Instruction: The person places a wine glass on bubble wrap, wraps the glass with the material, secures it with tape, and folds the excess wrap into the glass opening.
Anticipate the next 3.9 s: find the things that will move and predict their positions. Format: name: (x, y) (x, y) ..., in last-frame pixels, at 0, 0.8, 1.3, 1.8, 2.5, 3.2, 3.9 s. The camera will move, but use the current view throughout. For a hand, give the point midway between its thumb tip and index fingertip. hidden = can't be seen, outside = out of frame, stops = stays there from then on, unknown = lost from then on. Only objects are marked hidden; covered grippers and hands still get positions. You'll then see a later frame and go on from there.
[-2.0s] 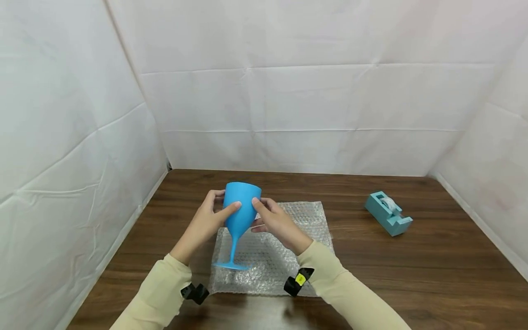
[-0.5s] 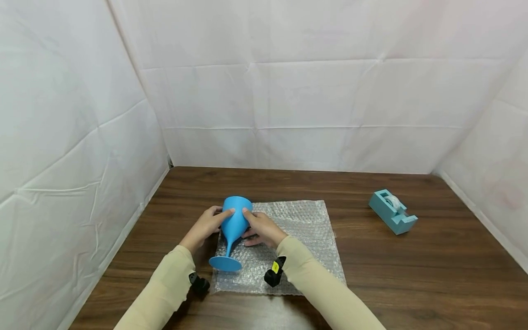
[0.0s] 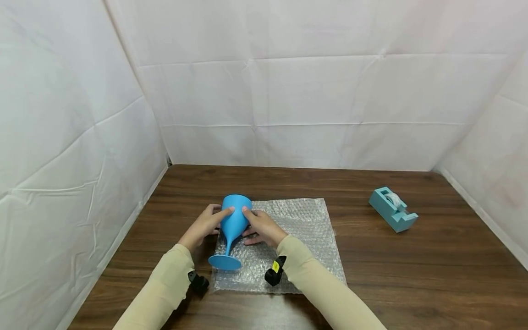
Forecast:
blue plastic wine glass: (233, 226) (236, 226) (238, 225) (241, 226) (246, 226) (251, 226) (255, 227)
left hand: (229, 206) (235, 204) (238, 203) (239, 199) (235, 204) (241, 207) (245, 209)
right hand: (248, 209) (256, 207) (257, 202) (259, 205) (266, 210) (271, 213) (273, 215)

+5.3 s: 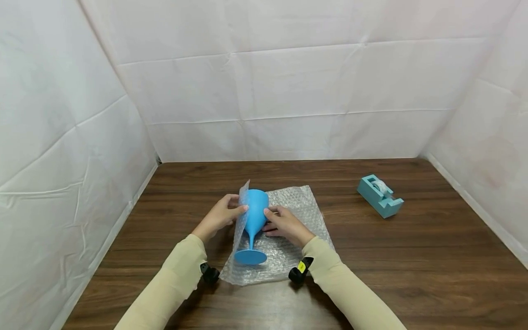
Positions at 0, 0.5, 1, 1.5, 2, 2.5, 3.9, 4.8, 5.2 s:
blue plastic wine glass: (253, 221) (255, 219) (257, 219) (260, 219) (262, 219) (263, 220) (267, 219) stops
left hand: (246, 201) (248, 198) (250, 198) (255, 198) (257, 197) (262, 196) (268, 195) (263, 194) (263, 196)
right hand: (267, 208) (268, 208) (272, 207) (276, 206) (277, 204) (280, 204) (279, 206) stops

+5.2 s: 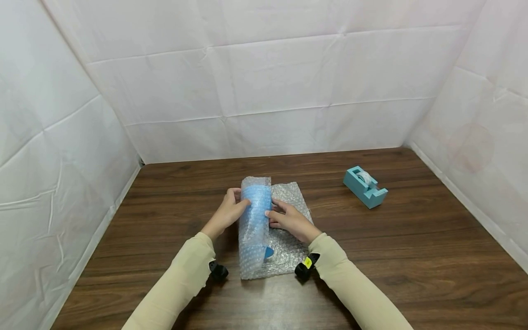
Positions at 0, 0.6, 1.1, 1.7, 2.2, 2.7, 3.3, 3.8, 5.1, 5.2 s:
blue plastic wine glass: (257, 217) (260, 216) (262, 216) (263, 216) (265, 216) (269, 216) (272, 216) stops
clear bubble wrap sheet: (267, 229) (269, 228) (270, 228) (271, 227) (272, 227) (276, 227) (277, 226) stops
left hand: (249, 194) (253, 192) (256, 193) (257, 191) (256, 191) (258, 193) (262, 192) (266, 190) (271, 189) (272, 188)
right hand: (270, 204) (276, 202) (275, 202) (278, 202) (278, 197) (280, 196) (282, 197) (285, 199) stops

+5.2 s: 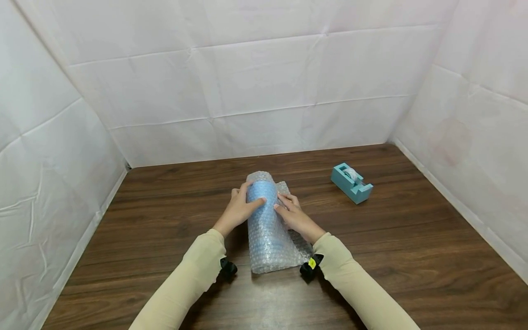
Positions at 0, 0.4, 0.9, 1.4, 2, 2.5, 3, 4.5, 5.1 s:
blue plastic wine glass: (265, 214) (266, 213) (267, 213) (268, 213) (271, 213) (274, 212) (277, 212) stops
clear bubble wrap sheet: (271, 224) (272, 223) (273, 223) (273, 223) (275, 222) (277, 222) (280, 221) stops
left hand: (261, 188) (263, 187) (265, 187) (265, 185) (265, 187) (269, 187) stops
right hand: (279, 197) (280, 197) (280, 197) (282, 194) (281, 197) (283, 197) (286, 199) (293, 198) (290, 202)

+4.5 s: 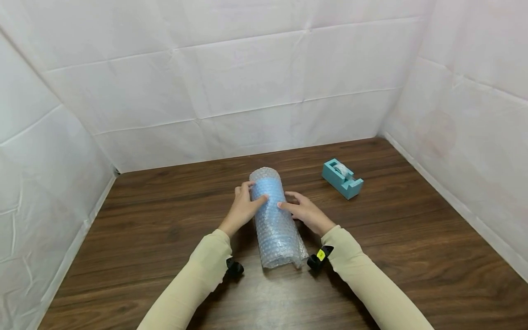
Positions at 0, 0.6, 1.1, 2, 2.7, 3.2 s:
blue plastic wine glass: (272, 210) (271, 210) (269, 210) (257, 211) (249, 217) (247, 220)
clear bubble wrap sheet: (275, 219) (274, 219) (271, 219) (260, 220) (251, 225) (249, 228)
left hand: (263, 188) (262, 188) (257, 189) (243, 193) (239, 194) (239, 198)
right hand: (284, 197) (282, 201) (280, 199) (270, 197) (251, 202) (248, 204)

